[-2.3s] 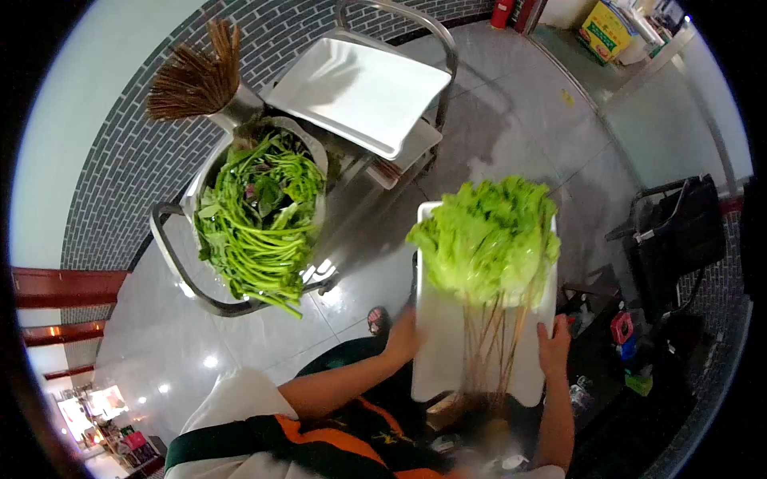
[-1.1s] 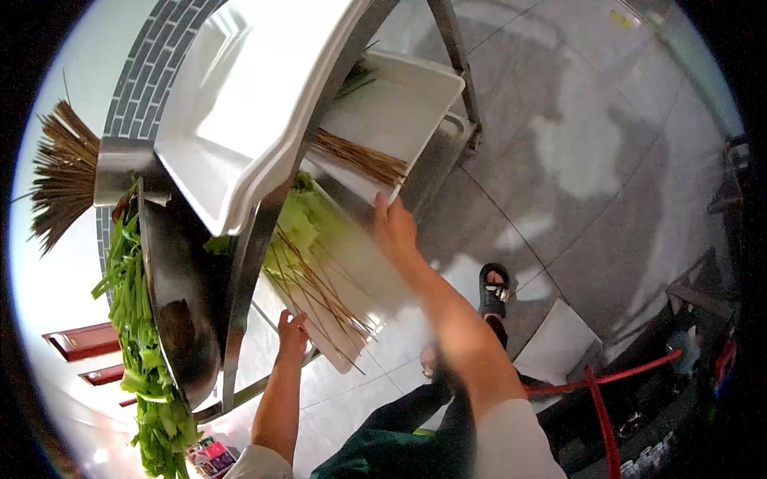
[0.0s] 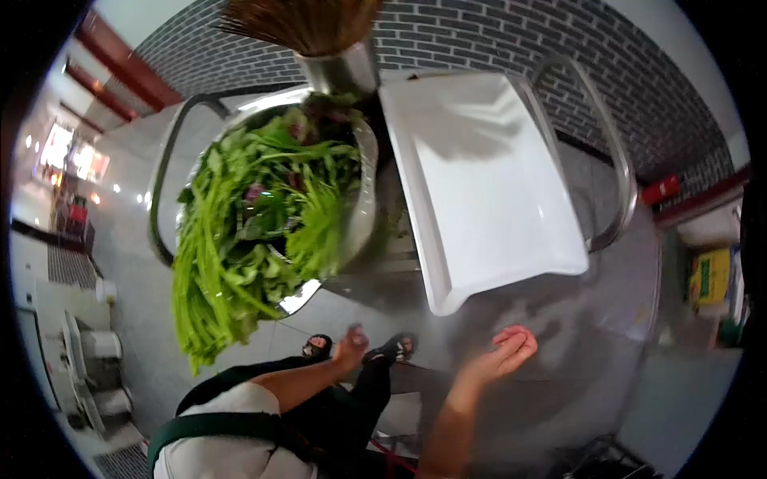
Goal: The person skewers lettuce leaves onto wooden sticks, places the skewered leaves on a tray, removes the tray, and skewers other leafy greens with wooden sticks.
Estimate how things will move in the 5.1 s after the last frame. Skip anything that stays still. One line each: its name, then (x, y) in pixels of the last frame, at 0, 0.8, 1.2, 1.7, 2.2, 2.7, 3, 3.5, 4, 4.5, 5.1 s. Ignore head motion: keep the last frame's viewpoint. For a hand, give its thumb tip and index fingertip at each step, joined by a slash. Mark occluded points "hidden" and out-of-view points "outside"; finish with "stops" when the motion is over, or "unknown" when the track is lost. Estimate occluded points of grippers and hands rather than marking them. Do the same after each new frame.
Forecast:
steel basin of leafy greens: (278, 204) (278, 204) (273, 193) (274, 194) (241, 189) stops
handful of wooden skewers: hidden hidden hidden hidden outside hidden (89, 292) (185, 382) (211, 338) (253, 256) (179, 229)
bunch of purple-green amaranth: (318, 204) (318, 204) (318, 204) (318, 204) (318, 204) (318, 204) (318, 204) (307, 199) (260, 133) (250, 101) (245, 157)
left hand: (359, 339)/(361, 326) (153, 297)/(150, 269) (204, 269)/(211, 260) (175, 232)/(178, 217) (121, 221)/(113, 193) unknown
right hand: (517, 330)/(512, 326) (358, 195)/(353, 198) (362, 195)/(358, 196) (366, 136)/(381, 119) outside unknown

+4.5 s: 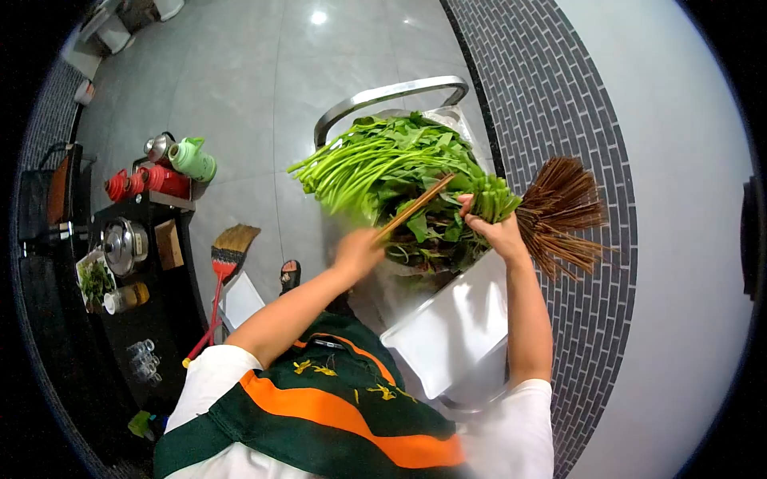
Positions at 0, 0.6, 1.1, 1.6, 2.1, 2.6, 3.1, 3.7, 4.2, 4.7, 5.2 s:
handful of wooden skewers: (378, 237) (374, 173) (360, 194) (358, 240) (350, 232) (347, 230) (339, 233) (341, 223) (352, 214) (347, 211) (361, 208)
bunch of purple-green amaranth: (477, 216) (441, 195) (480, 199) stops
skewered amaranth sprig: hidden hidden (430, 214) (430, 211) (432, 214) (424, 216) (410, 228) (400, 213) (405, 208) (403, 205) (427, 196)
left hand: (380, 251)/(378, 234) (393, 190)/(383, 182) (362, 200)/(364, 195) (368, 249)/(372, 241) (367, 244)/(363, 238) (364, 238)/(361, 234) (357, 242)/(353, 238) (355, 229)/(353, 226) (364, 219)/(362, 215) (364, 214)/(361, 210) (375, 217)/(375, 213)
right hand: (469, 220)/(467, 200) (412, 179)/(422, 155) (438, 182)/(433, 176) (453, 178)/(445, 173) (449, 181)/(443, 177) (434, 184)/(427, 182) (417, 196)/(409, 194) (423, 177)/(426, 178) (430, 173)/(433, 171) (426, 175)/(432, 174) (457, 162)/(452, 157)

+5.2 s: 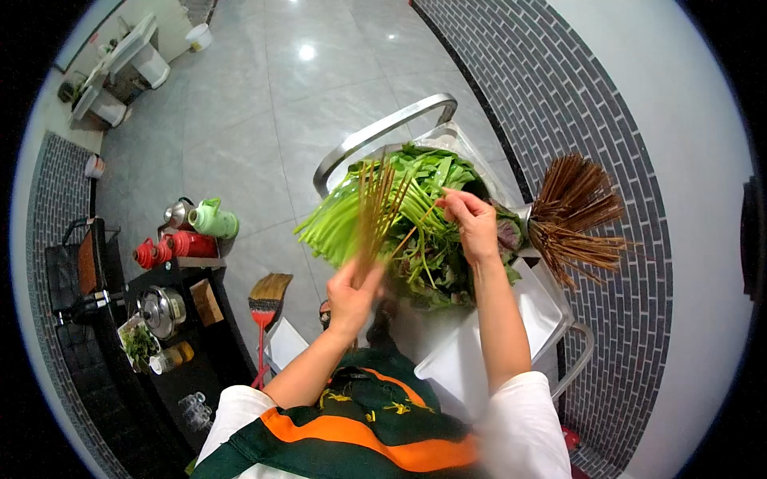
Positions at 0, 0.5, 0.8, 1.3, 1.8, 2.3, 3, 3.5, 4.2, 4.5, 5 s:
handful of wooden skewers: (363, 263) (364, 263) (364, 263) (353, 261) (377, 256) (384, 244) (432, 302) (363, 313) (362, 275) stops
skewered amaranth sprig: (425, 239) (423, 242) (424, 242) (419, 244) (436, 252) (489, 279) (525, 345) (525, 324) (533, 325) stops
left hand: (378, 270)/(378, 265) (381, 270)/(379, 266) (380, 270)/(379, 266) (372, 266)/(370, 262) (381, 265)/(382, 259) (413, 276)/(418, 264) (449, 311)/(452, 312) (376, 317)/(376, 305) (376, 280)/(375, 273) (384, 274)/(381, 269) (380, 280)/(377, 271)
right hand: (449, 198)/(443, 192) (443, 204)/(431, 202) (438, 205)/(427, 205) (438, 210)/(432, 206) (460, 236)/(454, 226) (500, 254)/(498, 227) (529, 320)/(522, 322) (526, 299)/(534, 287) (448, 196)/(437, 189) (460, 192)/(444, 193) (446, 198)/(431, 203)

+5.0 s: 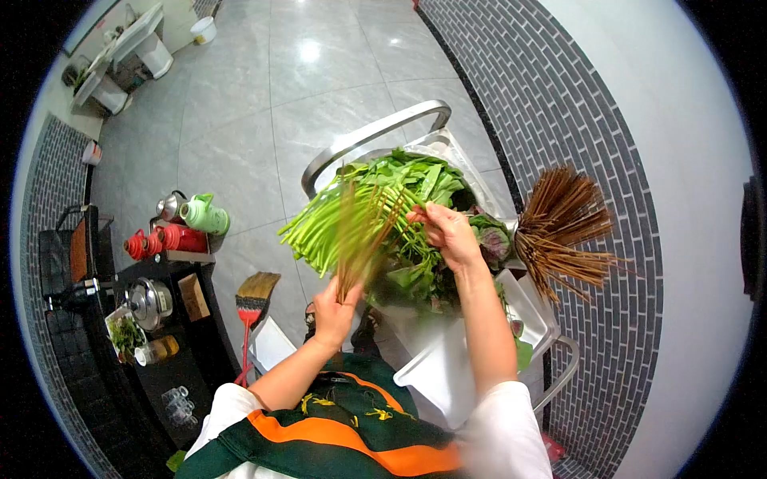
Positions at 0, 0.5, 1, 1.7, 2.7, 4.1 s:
handful of wooden skewers: (346, 278) (331, 279) (324, 289) (325, 293) (321, 293) (318, 288)
amaranth sprig with purple leaf: (419, 237) (406, 244) (400, 245) (401, 249) (396, 249) (407, 240)
left hand: (359, 286)/(356, 277) (343, 284)/(340, 276) (335, 296)/(333, 291) stops
right hand: (429, 206)/(414, 211) (397, 224)/(409, 229) (399, 227)/(405, 227) (411, 215)/(399, 216) (399, 217)/(389, 219) (410, 208)/(415, 207)

